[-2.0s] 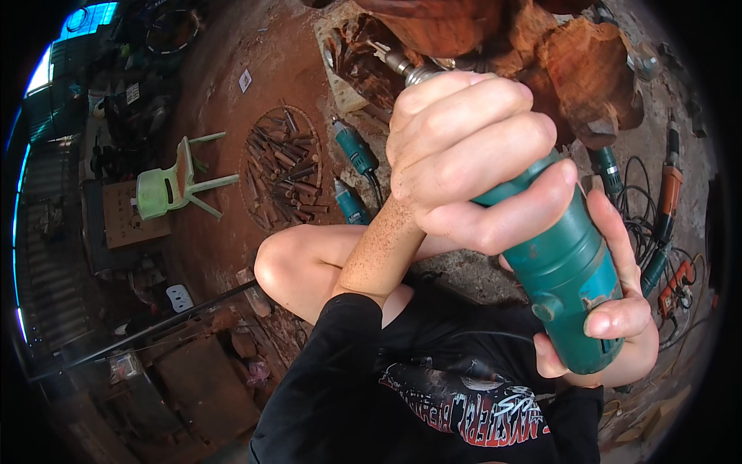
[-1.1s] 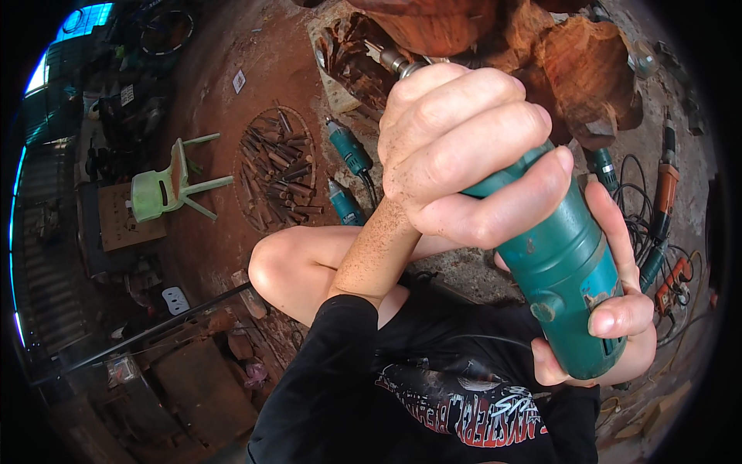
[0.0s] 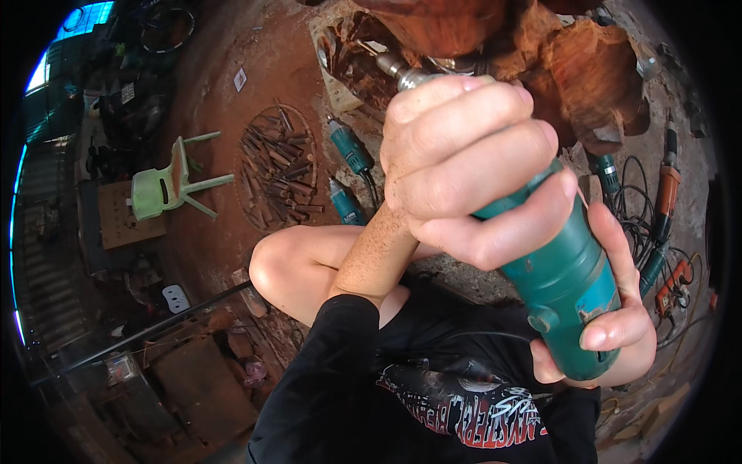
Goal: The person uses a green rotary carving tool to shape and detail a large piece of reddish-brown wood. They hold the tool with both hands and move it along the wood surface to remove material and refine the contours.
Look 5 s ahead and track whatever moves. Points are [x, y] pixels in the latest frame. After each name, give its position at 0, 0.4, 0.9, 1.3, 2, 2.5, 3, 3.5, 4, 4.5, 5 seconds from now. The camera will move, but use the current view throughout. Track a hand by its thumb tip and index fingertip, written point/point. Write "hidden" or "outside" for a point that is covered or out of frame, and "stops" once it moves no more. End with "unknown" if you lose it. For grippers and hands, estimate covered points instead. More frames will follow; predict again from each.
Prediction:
green rotary carving tool: [527, 235] [540, 238] [535, 222] [536, 223] [538, 225] [538, 222] [536, 227] [532, 224] [538, 223] [539, 230] [535, 235]
left hand: [562, 166]/[573, 196] [568, 165]/[563, 180] [547, 165]/[577, 176] [545, 167]/[577, 184] [541, 163]/[569, 172] [539, 164]/[570, 177] [538, 164]/[569, 188] [531, 176]/[564, 162] [551, 161]/[571, 176] [563, 171]/[571, 190] [569, 178]/[571, 202]
right hand: [535, 356]/[590, 348] [535, 374]/[600, 339] [538, 355]/[587, 330] [533, 358]/[590, 332] [532, 361]/[593, 328] [535, 359]/[593, 323] [530, 349]/[587, 332] [537, 346]/[589, 311] [538, 350]/[592, 319] [532, 369]/[590, 340] [529, 368]/[594, 342]

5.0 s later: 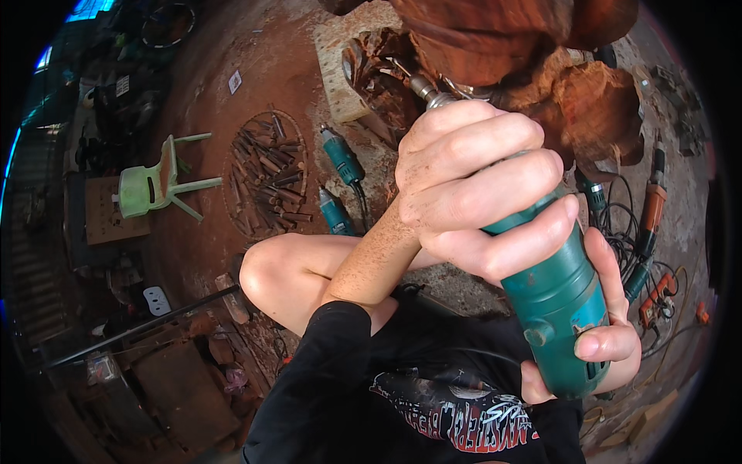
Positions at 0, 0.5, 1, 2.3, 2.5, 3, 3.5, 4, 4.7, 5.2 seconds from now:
green rotary carving tool: [531, 249] [525, 252] [518, 251] [525, 254] [524, 254] [519, 259] [502, 260] [505, 256] [529, 263] [533, 254]
left hand: [564, 198]/[568, 220] [558, 180]/[568, 219] [540, 187]/[558, 228] [551, 184]/[555, 224] [543, 189]/[558, 223] [542, 164]/[552, 221] [528, 170]/[541, 239] [525, 168]/[544, 228] [553, 185]/[570, 218] [539, 188]/[569, 214]
right hand: [521, 375]/[586, 345] [525, 368]/[582, 347] [521, 361]/[556, 366] [509, 372]/[558, 363] [516, 378]/[557, 363] [513, 376]/[551, 378] [501, 359]/[522, 379] [507, 365]/[542, 363] [520, 383]/[569, 360] [517, 373]/[572, 350]

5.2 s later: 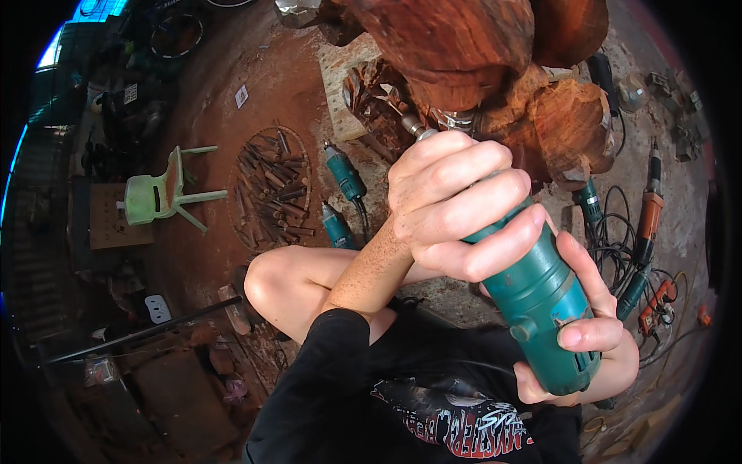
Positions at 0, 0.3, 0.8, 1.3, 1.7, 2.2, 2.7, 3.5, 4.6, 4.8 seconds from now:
green rotary carving tool: [516, 261] [506, 262] [506, 260] [511, 245] [510, 250] [516, 247] [519, 257] [522, 243] [508, 271] [520, 278]
left hand: [523, 200]/[545, 221] [526, 199]/[539, 229] [526, 190]/[535, 218] [520, 177]/[530, 202] [521, 180]/[535, 213] [523, 177]/[545, 202] [526, 191]/[547, 216] [529, 169]/[551, 201] [526, 176]/[531, 233] [537, 197]/[551, 253]
right hand: [507, 376]/[556, 349] [504, 366]/[544, 344] [502, 366]/[546, 357] [498, 366]/[553, 322] [502, 368]/[551, 338] [513, 376]/[566, 326] [509, 371]/[561, 332] [513, 373]/[568, 317] [504, 382]/[547, 349] [512, 352]/[564, 321]

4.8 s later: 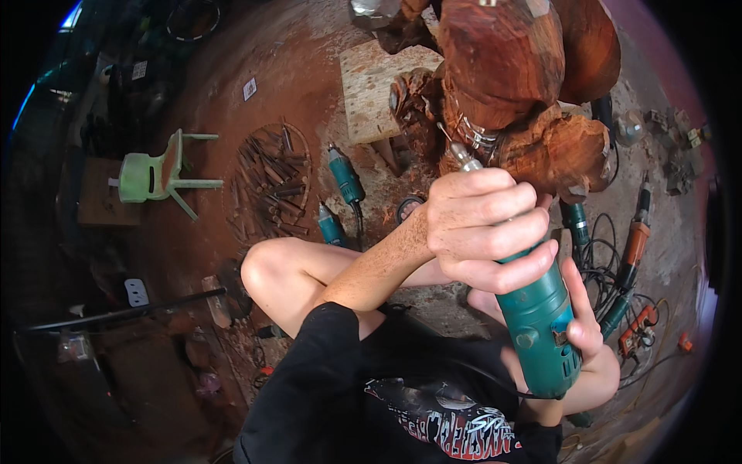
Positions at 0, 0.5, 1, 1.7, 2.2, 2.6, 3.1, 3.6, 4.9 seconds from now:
green rotary carving tool: [519, 276] [472, 344] [368, 382] [369, 328] [406, 327] [421, 346] [391, 339] [427, 345] [353, 325]
large reddish-brown wood carving: [501, 99] [501, 99] [492, 122] [492, 151] [454, 148] [447, 148] stops
left hand: [538, 206]/[551, 249] [488, 300]/[495, 320] [347, 350]/[367, 361] [354, 306]/[381, 297] [383, 299]/[418, 287] [432, 290]/[426, 308] [362, 304]/[389, 306] [353, 290]/[373, 291] [335, 307]/[356, 293]
right hand: [506, 350]/[556, 319] [516, 436]/[526, 384] unknown

